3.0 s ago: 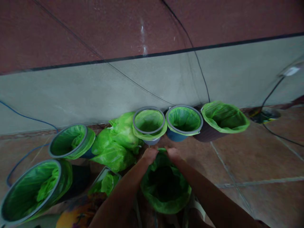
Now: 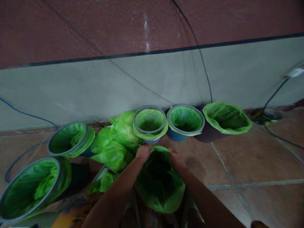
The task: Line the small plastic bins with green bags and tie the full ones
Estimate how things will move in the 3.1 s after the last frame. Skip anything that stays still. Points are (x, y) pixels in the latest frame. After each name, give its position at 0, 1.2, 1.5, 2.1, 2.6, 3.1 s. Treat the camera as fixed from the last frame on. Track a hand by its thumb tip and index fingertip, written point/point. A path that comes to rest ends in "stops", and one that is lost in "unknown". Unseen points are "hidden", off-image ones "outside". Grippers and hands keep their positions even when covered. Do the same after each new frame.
gray plastic bin ring: (150, 120) (144, 118) (152, 154) (156, 184) (159, 176) (159, 174)
left hand: (153, 151)/(151, 150) (122, 141)/(125, 141) (119, 140)/(123, 140) (132, 177)/(133, 177) (137, 172)/(135, 169) (137, 169)/(135, 167)
right hand: (169, 154)/(167, 152) (158, 130)/(154, 131) (190, 177)/(174, 171) (185, 188)/(174, 176) (184, 178)/(174, 164) (181, 175)/(173, 160)

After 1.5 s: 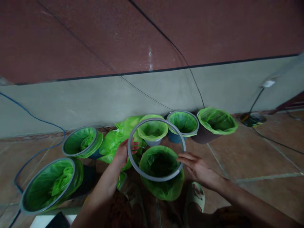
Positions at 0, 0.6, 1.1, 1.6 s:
gray plastic bin ring: (157, 149) (161, 177) (162, 171) (163, 169)
left hand: (131, 138)/(134, 138) (140, 171)/(141, 172) (143, 167)/(142, 165) (143, 165)/(141, 164)
right hand: (187, 164)/(175, 161) (185, 177)/(175, 168) (184, 170)/(175, 160) (181, 169)/(174, 156)

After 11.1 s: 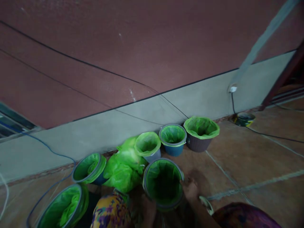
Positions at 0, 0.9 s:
left hand: (150, 197)/(147, 196) (145, 202)/(145, 201)
right hand: (183, 180)/(186, 178) (180, 186)/(181, 186)

